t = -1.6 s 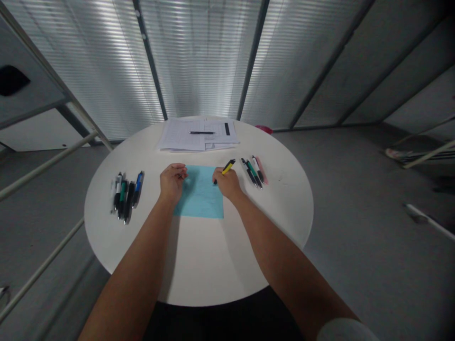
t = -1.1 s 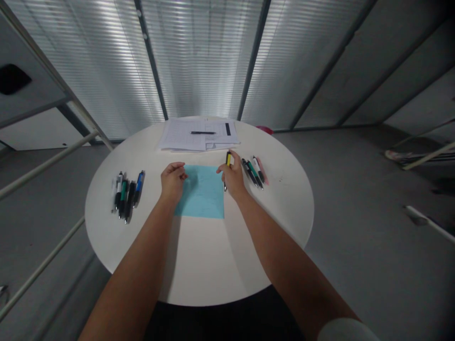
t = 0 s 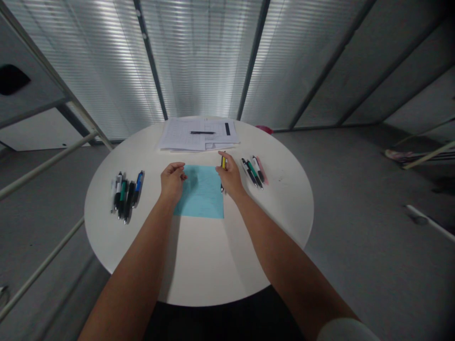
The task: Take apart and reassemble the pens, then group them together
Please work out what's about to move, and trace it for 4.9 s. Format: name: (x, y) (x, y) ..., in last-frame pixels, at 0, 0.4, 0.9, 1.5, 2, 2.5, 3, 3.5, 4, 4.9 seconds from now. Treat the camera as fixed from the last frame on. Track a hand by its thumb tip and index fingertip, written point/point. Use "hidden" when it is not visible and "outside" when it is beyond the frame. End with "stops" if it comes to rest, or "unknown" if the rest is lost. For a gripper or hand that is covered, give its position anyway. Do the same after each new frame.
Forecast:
yellow and black pen: (223, 169) (225, 164) (238, 163) (242, 162) (247, 172) stops
blue pen with black grip: (139, 188) (139, 188) (139, 188) (139, 188) (139, 188) (139, 188) (139, 188) (143, 191) (151, 192) (199, 176)
left hand: (185, 170)/(183, 166) (185, 170)/(184, 165) (185, 169)/(184, 166) (185, 168)/(184, 165) (185, 169)/(184, 166) (174, 173)/(176, 167) (170, 173)/(169, 170) (167, 174)/(166, 172) (167, 177)/(168, 170) (203, 176)/(204, 171)
right hand: (220, 168)/(218, 154) (224, 169)/(227, 156) (242, 167)/(241, 163) (247, 168)/(243, 167) (214, 177)/(207, 176) (214, 177)/(208, 177) (214, 177)/(208, 177) (214, 177)/(208, 177) (214, 177)/(208, 177) (210, 171)/(208, 172)

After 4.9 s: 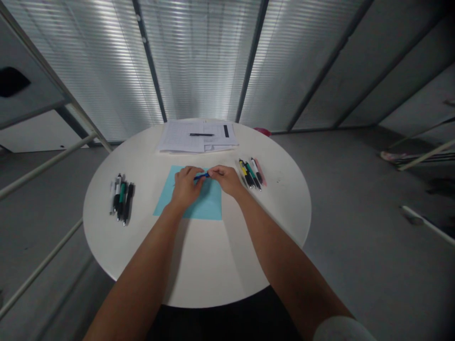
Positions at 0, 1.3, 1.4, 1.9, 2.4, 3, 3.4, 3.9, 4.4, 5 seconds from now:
blue pen with black grip: (199, 177) (215, 164) (215, 163) (216, 164) (218, 164) (221, 164) stops
left hand: (202, 178)/(203, 172) (199, 174)/(197, 170) (200, 174)/(197, 170) (200, 175)/(198, 170) (199, 174)/(197, 170) (193, 173)/(193, 169) stops
right hand: (210, 172)/(208, 174) (235, 154)/(216, 159) (235, 154)/(214, 160) (236, 156)/(215, 161) (238, 157)/(219, 160) (242, 157)/(225, 159) (241, 158)/(226, 159) (239, 158)/(226, 160) (240, 158)/(227, 160) (242, 156)/(226, 160)

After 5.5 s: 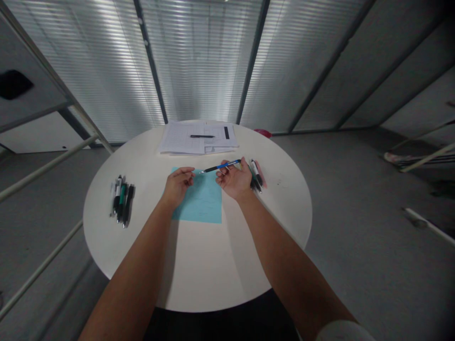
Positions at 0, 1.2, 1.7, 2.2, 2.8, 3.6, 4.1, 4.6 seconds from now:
blue pen with black grip: (221, 167) (225, 167) (234, 167) (234, 172) (232, 171) hidden hidden hidden
right hand: (244, 157)/(226, 162) (222, 166)/(227, 165) (225, 162)/(223, 168) (219, 166)/(217, 173) (217, 172)/(216, 178) unknown

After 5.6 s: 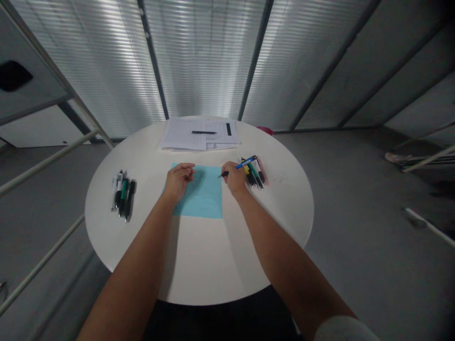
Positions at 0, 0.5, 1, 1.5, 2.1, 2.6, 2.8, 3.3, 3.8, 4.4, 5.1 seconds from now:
blue pen with black grip: hidden (233, 166) (227, 166) (225, 166) (226, 167) (225, 168) (225, 168) (223, 167) (221, 167) (211, 164) (208, 164)
left hand: (192, 171)/(194, 167) (192, 172)/(193, 167) (192, 171)/(193, 167) (192, 171)/(193, 167) (192, 171)/(193, 167) (191, 171)/(193, 167) (191, 171)/(193, 167) (198, 171)/(201, 170) (207, 177)/(206, 174) (192, 166)/(191, 165) (190, 163)/(188, 166)

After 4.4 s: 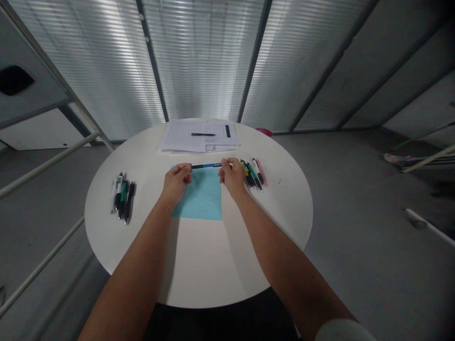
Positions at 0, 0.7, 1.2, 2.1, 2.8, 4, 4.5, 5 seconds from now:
right hand: (224, 158)/(225, 162) (220, 161)/(221, 164) stops

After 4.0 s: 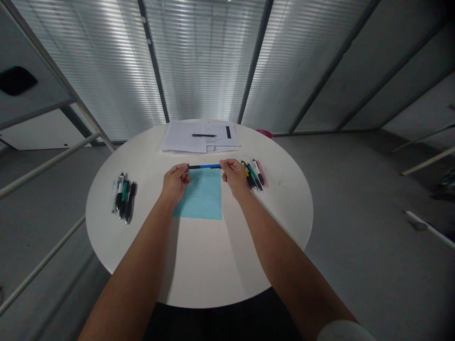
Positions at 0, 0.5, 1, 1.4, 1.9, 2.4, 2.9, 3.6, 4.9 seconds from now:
left hand: (188, 166)/(188, 166) (189, 165)/(188, 167) (188, 163)/(187, 168) (188, 163)/(187, 167) (189, 163)/(188, 168) (189, 164)/(188, 168) (189, 164)/(188, 168) (185, 163)/(184, 167) (193, 179)/(193, 176)

